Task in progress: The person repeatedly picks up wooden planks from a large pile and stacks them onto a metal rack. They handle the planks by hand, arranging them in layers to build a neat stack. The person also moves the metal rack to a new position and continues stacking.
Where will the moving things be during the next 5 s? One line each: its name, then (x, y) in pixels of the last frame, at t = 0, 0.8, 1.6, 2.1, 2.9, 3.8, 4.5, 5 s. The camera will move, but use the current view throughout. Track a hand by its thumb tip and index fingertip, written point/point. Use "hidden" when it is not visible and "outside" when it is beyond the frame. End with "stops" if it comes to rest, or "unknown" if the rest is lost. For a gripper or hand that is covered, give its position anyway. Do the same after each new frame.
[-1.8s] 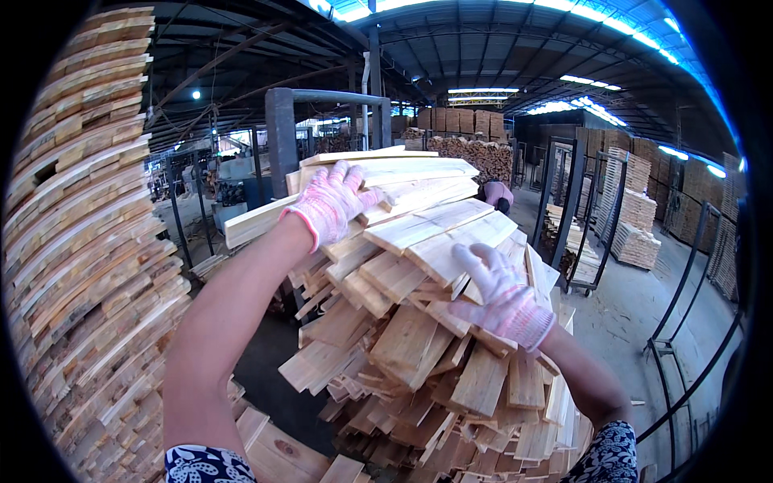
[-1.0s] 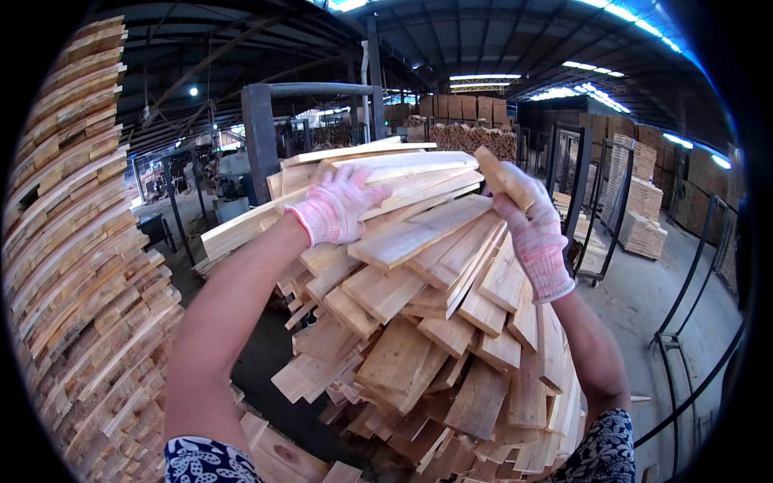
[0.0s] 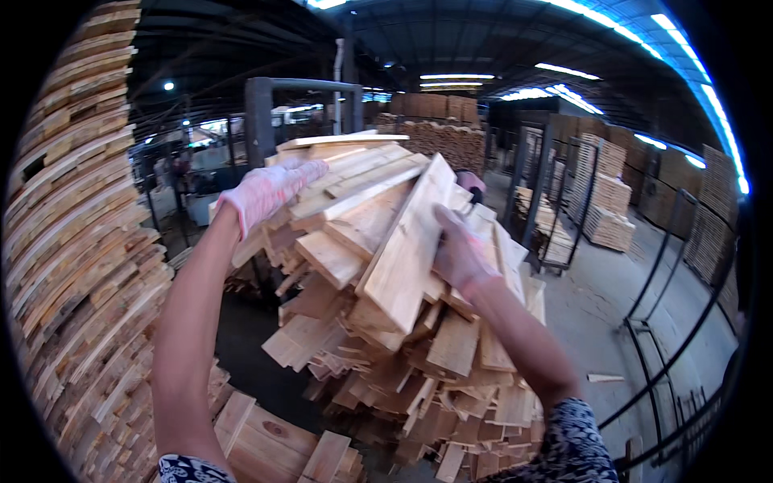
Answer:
pale wooden plank: (408, 242) (386, 365) (293, 441) (299, 443) (269, 476) hidden hidden hidden
pair of wooden planks: (350, 181) (343, 368) outside outside outside hidden hidden hidden
left hand: (317, 191)/(319, 169) outside/(334, 452) outside (333, 478)/(316, 477) outside (267, 246)/(258, 208) (315, 150)/(295, 137) (315, 131)/(300, 123)
right hand: (438, 206)/(436, 207) (361, 447)/(379, 374) (273, 463)/(265, 430) (284, 445)/(275, 423) outside/(242, 460) (279, 454)/(265, 428) (352, 346)/(358, 314) (354, 343)/(357, 317)

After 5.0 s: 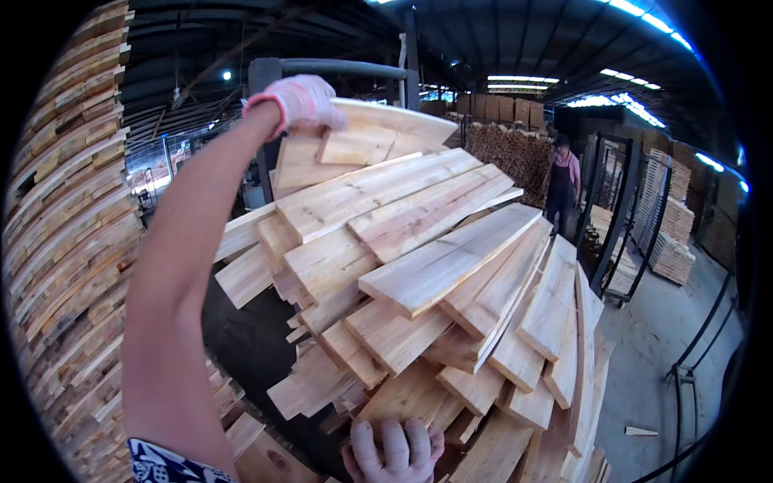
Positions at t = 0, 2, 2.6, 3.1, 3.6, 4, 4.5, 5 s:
small bunch of wooden planks: (377, 128) (248, 478) (269, 460) (262, 473) hidden hidden hidden hidden
pair of long pale planks: (260, 223) (260, 223) (260, 223) (260, 223) (288, 196) (209, 235) (193, 373) outside
left hand: (342, 130)/(325, 118) outside outside (224, 273)/(218, 237) (249, 221)/(281, 179) (139, 283)/(162, 228) outside/(171, 457) outside
right hand: (358, 444)/(364, 425) outside/(259, 459) outside/(288, 461) outside/(289, 482) outside (242, 449)/(233, 430) (192, 419)/(226, 363) outside

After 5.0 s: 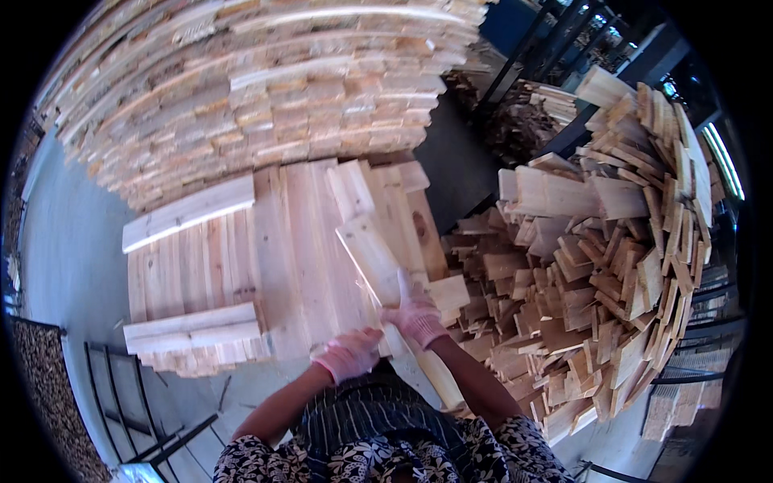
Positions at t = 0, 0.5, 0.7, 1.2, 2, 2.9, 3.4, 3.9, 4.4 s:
pair of long pale planks: (389, 296) (367, 251) (374, 247) (393, 226) (440, 220) (542, 273) hidden hidden hidden
bundle of knotty wooden planks: (690, 148) (690, 148) (690, 148) (690, 148) (690, 148) (666, 126) (391, 202) (303, 273) (315, 269)
thin knotty wooden planks: hidden hidden hidden hidden hidden hidden hidden (341, 278) (434, 240)
left hand: (378, 352)/(378, 335) (330, 346)/(323, 324) (326, 334)/(320, 311) (319, 322)/(311, 313) (624, 136)/(671, 123) (559, 82)/(625, 61) (330, 353)/(292, 330) (322, 394)/(319, 370) (334, 380)/(332, 389)
right hand: (386, 315)/(411, 269) (353, 260)/(377, 218) (364, 263)/(384, 222) (383, 250)/(404, 218) (412, 251)/(420, 227) (604, 177)/(571, 137) (423, 187)/(383, 173) (329, 241)/(343, 239) (419, 229)/(442, 203)

